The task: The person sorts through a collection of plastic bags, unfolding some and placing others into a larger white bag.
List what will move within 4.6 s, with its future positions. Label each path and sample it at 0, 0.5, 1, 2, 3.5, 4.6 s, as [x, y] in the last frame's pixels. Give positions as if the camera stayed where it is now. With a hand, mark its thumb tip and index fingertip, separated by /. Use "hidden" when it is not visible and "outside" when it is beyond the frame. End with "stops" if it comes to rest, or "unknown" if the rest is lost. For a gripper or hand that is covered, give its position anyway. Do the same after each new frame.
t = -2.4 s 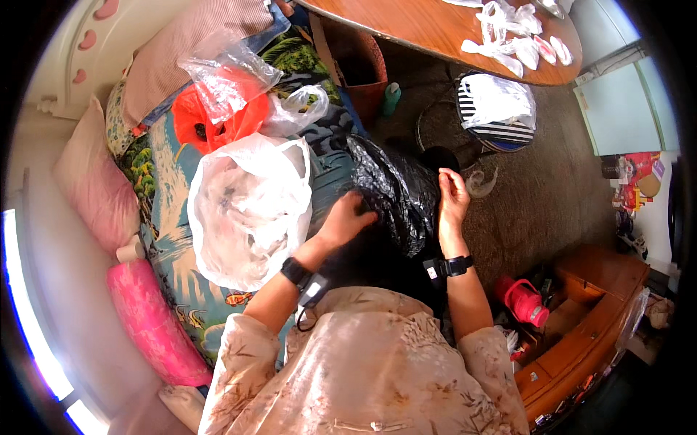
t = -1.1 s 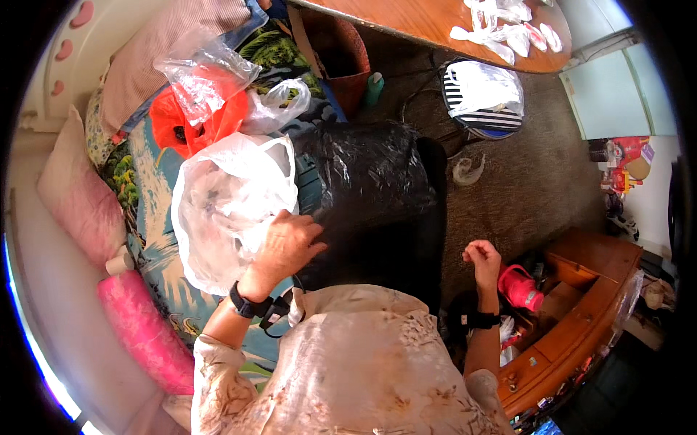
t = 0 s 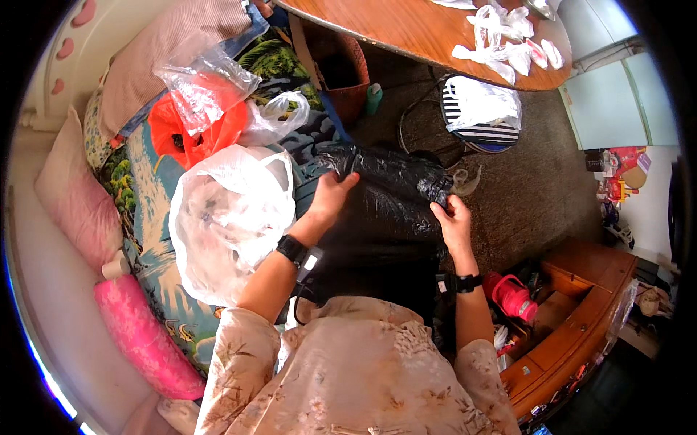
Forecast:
black plastic bag: [390, 187] [399, 194] [398, 192] [402, 169] [403, 213] [391, 239]
left hand: [356, 171]/[352, 174] [350, 171]/[350, 137] [335, 133]/[332, 137] [372, 149]/[356, 133] [342, 184]/[354, 176] [371, 207]/[362, 206]
right hand: [431, 201]/[440, 207] [458, 184]/[470, 166] [457, 179]/[457, 177] [451, 186]/[461, 161] [484, 205]/[484, 223] [394, 252]/[395, 248]

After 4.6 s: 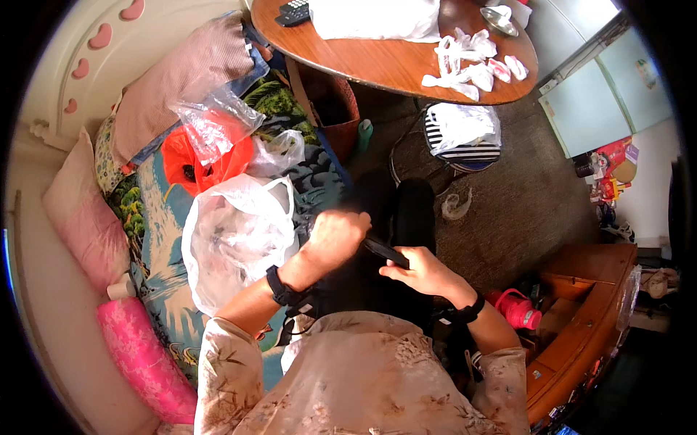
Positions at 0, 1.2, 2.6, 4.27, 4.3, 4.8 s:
black plastic bag: [383, 250] [401, 224] [409, 245] [410, 225] [411, 226] [391, 225]
left hand: [364, 225]/[356, 225] [307, 213]/[315, 198] [408, 237]/[404, 231] [404, 240]/[397, 221] [404, 240]/[397, 221] [376, 227]/[369, 215]
right hand: [388, 264]/[389, 262] [482, 216]/[485, 241] [419, 225]/[411, 238] [409, 223]/[412, 213] [408, 223]/[412, 213] [390, 228]/[396, 213]

